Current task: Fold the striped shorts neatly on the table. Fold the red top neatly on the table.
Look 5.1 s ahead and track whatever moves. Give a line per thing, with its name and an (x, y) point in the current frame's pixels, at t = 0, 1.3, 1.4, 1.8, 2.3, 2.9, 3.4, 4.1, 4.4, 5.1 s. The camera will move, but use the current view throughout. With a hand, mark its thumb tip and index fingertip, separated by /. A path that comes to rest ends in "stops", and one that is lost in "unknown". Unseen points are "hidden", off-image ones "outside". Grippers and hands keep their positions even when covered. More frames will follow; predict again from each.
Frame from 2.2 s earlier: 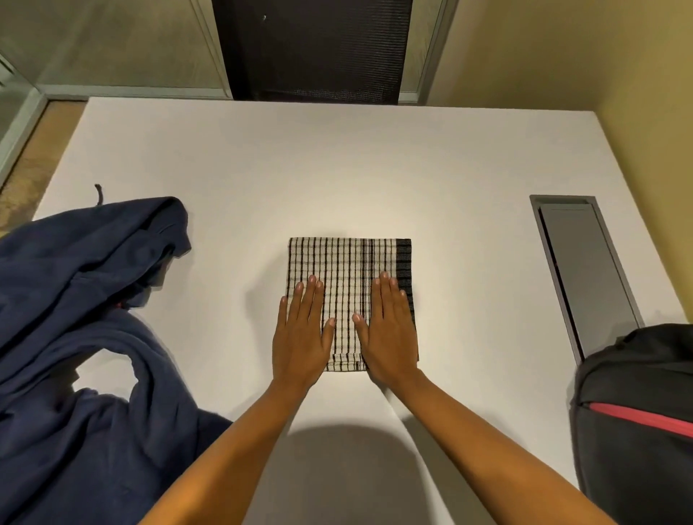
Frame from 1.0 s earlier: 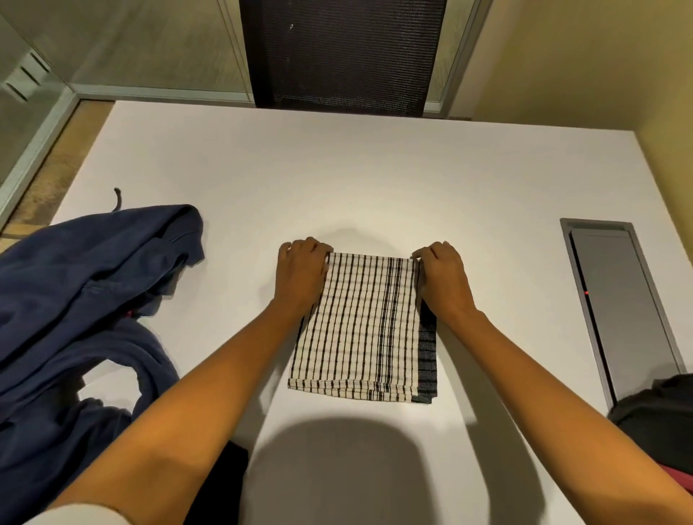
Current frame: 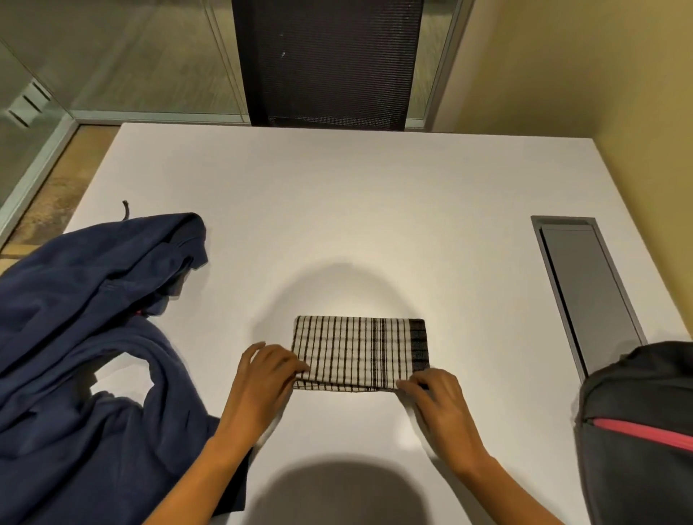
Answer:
black and white striped cloth: (361, 353) (360, 357) (361, 357) (360, 362) (361, 363) (357, 363) (367, 357) (523, 292) (532, 295) (536, 309)
left hand: (292, 375)/(306, 370) (325, 357)/(332, 336) (337, 341)/(336, 311) (345, 356)/(334, 321) (338, 359)/(324, 321) (319, 360)/(306, 325) (296, 357)/(285, 328) (304, 359)/(292, 329) (304, 359)/(293, 331) (281, 465)/(289, 430)
right hand: (397, 398)/(398, 386) (388, 353)/(380, 334) (375, 339)/(373, 314) (365, 351)/(381, 317) (369, 346)/(378, 314) (354, 372)/(348, 333) (345, 376)/(326, 346) (502, 276)/(521, 260) (509, 278)/(526, 264) (391, 435)/(388, 394)

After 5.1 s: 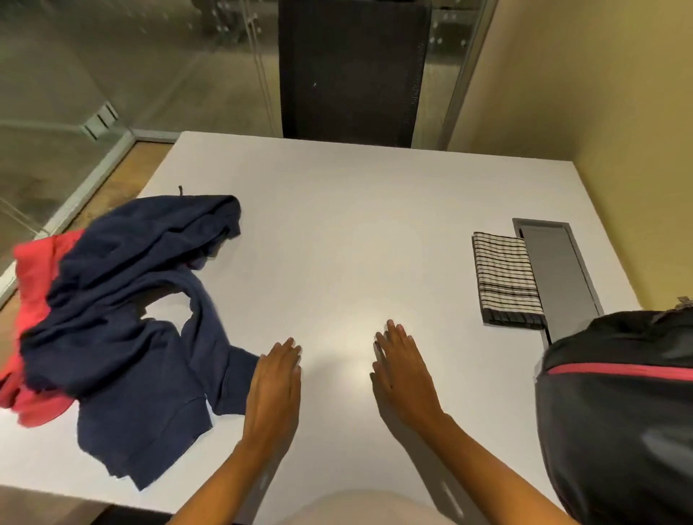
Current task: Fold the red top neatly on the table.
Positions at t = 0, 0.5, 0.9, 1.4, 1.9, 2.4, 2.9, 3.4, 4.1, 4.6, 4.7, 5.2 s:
red polo shirt: (33, 303) (33, 303) (33, 303) (38, 289) (14, 280) (4, 246) (107, 296) (150, 317) (179, 286) (272, 233) (294, 256) (342, 301)
navy blue hoodie: (125, 298) (125, 298) (125, 298) (125, 298) (125, 298) (125, 298) (125, 298) (125, 298) (125, 298) (196, 339) (199, 332) (204, 327)
left hand: (286, 369)/(295, 352) (181, 443)/(174, 420) (62, 380)/(28, 370) (26, 347)/(9, 356) outside (2, 251)/(5, 242) (55, 303)/(50, 270) (86, 285)/(102, 278) (98, 226)/(100, 211) (196, 307)/(181, 275) (210, 320)/(191, 280) (203, 316)/(197, 288)
right hand: (376, 364)/(377, 334) (334, 402)/(336, 378) (226, 373)/(226, 336) (147, 372)/(111, 344) (150, 361)/(125, 340) (54, 287)/(36, 232) (155, 309)/(136, 309) (200, 335)/(183, 334) (176, 255)/(166, 206) (308, 209)/(297, 160) (329, 228)/(321, 185) (326, 375)/(332, 337)

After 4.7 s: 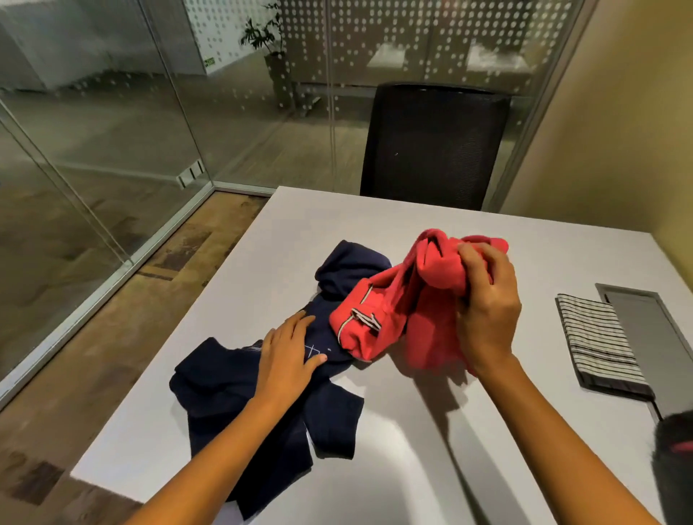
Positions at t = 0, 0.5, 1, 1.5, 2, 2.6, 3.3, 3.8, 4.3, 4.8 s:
red polo shirt: (417, 301) (436, 349) (436, 354) (456, 351) (446, 367) (435, 374) (416, 353) (414, 346) (427, 370) (439, 394)
navy blue hoodie: (281, 368) (283, 363) (267, 353) (248, 332) (240, 324) (237, 312) (254, 278) stops
left hand: (325, 354)/(311, 316) (308, 351)/(303, 323) (276, 344)/(274, 323) (269, 324)/(268, 298) (286, 332)/(282, 314) (263, 323)/(252, 287) (288, 278)/(281, 251) (348, 327)/(349, 320) (380, 368)/(383, 361) (393, 383)/(399, 381)
right hand: (465, 278)/(467, 241) (423, 424)/(429, 384) (392, 353)/(393, 324) (426, 323)/(450, 311) (417, 332)/(443, 322) (405, 341)/(429, 327) (388, 316)/(408, 302) (384, 352)/(407, 344) (439, 433)/(424, 413) (464, 362)/(473, 347)

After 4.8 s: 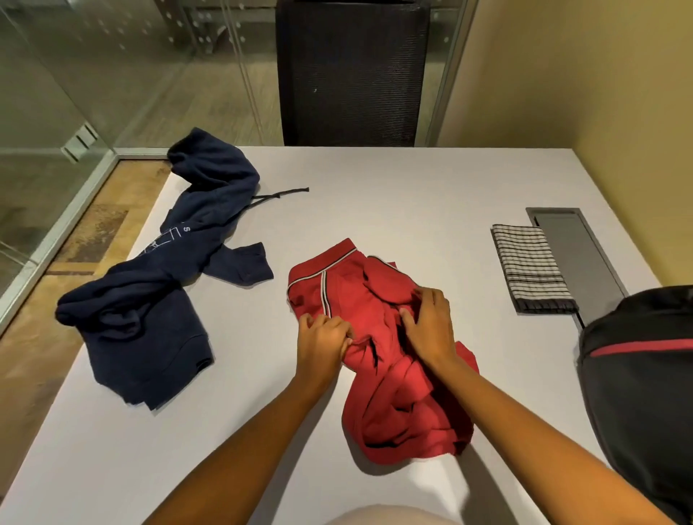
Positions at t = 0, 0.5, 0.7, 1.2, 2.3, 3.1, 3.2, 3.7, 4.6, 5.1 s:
red polo shirt: (387, 352) (373, 336) (369, 326) (369, 317) (362, 306) (381, 334) (384, 336) (383, 354) (385, 342) (364, 317)
left hand: (341, 349)/(345, 347) (225, 338)/(235, 333) (228, 330)/(234, 316) (306, 302)/(297, 277) (224, 369)/(226, 351) (304, 410)/(296, 386) (301, 415)/(293, 390) (397, 444)/(392, 405) (347, 346)/(343, 321) (330, 298)/(323, 273)
right hand: (408, 314)/(415, 297) (461, 244)/(456, 242) (453, 251)/(453, 242) (369, 266)/(378, 242) (458, 358)/(468, 359) (470, 445)/(466, 425) (484, 449)/(479, 438) (496, 436)/(498, 411) (439, 334)/(447, 304) (385, 291)/(390, 267)

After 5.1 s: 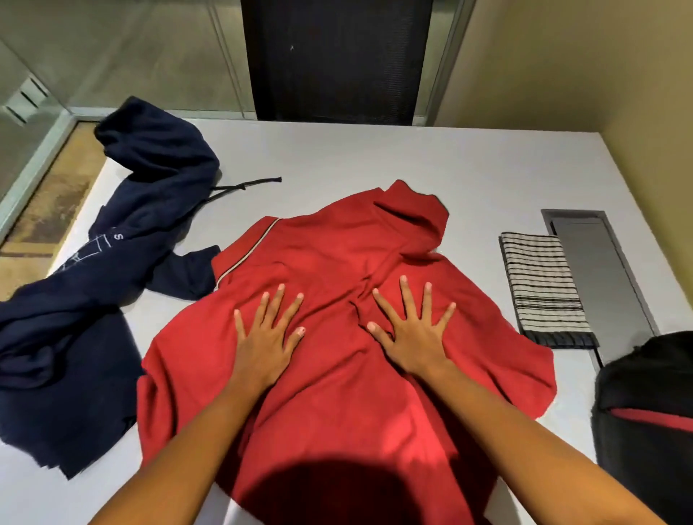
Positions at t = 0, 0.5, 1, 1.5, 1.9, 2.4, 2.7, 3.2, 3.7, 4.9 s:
black and white striped cloth: (545, 288) (545, 288) (530, 253) (560, 264) (576, 282) stops
red polo shirt: (341, 352) (317, 334) (320, 331) (320, 328) (320, 328) (328, 345) (344, 362) (350, 386) (354, 393) (365, 382)
left hand: (300, 329)/(293, 295) (270, 318)/(254, 289) (263, 329)/(248, 300) (263, 329)/(248, 300) (262, 330)/(247, 302) (257, 387)/(245, 358) (259, 444)/(248, 403) (252, 470)/(239, 434) (367, 488)/(365, 449) outside/(519, 524)
right hand: (367, 322)/(375, 288) (332, 274)/(329, 250) (479, 262)/(497, 259) (556, 304)/(565, 301) (559, 331)/(558, 323) (412, 441)/(411, 399) (459, 476)/(472, 429) outside outside (534, 340)/(536, 323)

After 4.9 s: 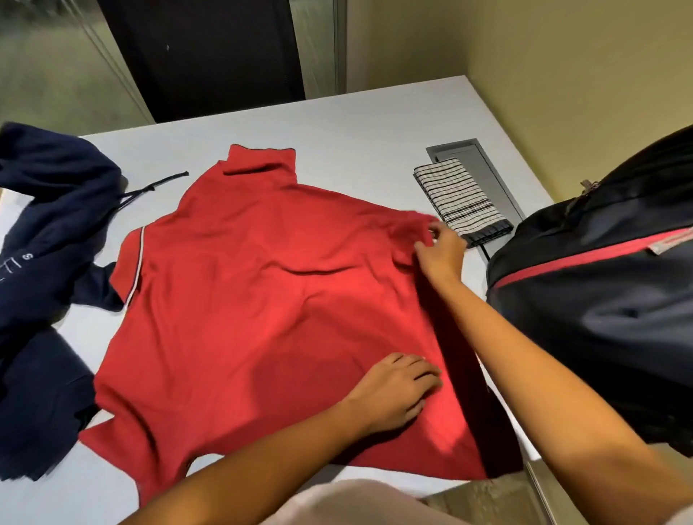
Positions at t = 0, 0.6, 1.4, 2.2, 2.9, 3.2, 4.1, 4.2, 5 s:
red polo shirt: (292, 319) (265, 315) (298, 307) (291, 325) (294, 341) (295, 342) (291, 301) (300, 293) (287, 283)
left hand: (423, 410)/(434, 388) (352, 382)/(362, 380) (273, 342)/(271, 311) (175, 402)/(158, 381) (141, 459)/(107, 435) (104, 465)/(70, 464) (100, 299)/(105, 297) (120, 321)/(115, 312) (84, 338)/(58, 337)
right hand: (422, 247)/(423, 234) (320, 314)/(326, 282) (447, 241)/(446, 220) (465, 408)/(485, 394) (514, 442)/(514, 434) (486, 438)/(515, 433) (493, 347)/(498, 338) (467, 359)/(474, 338) (482, 370)/(465, 349)

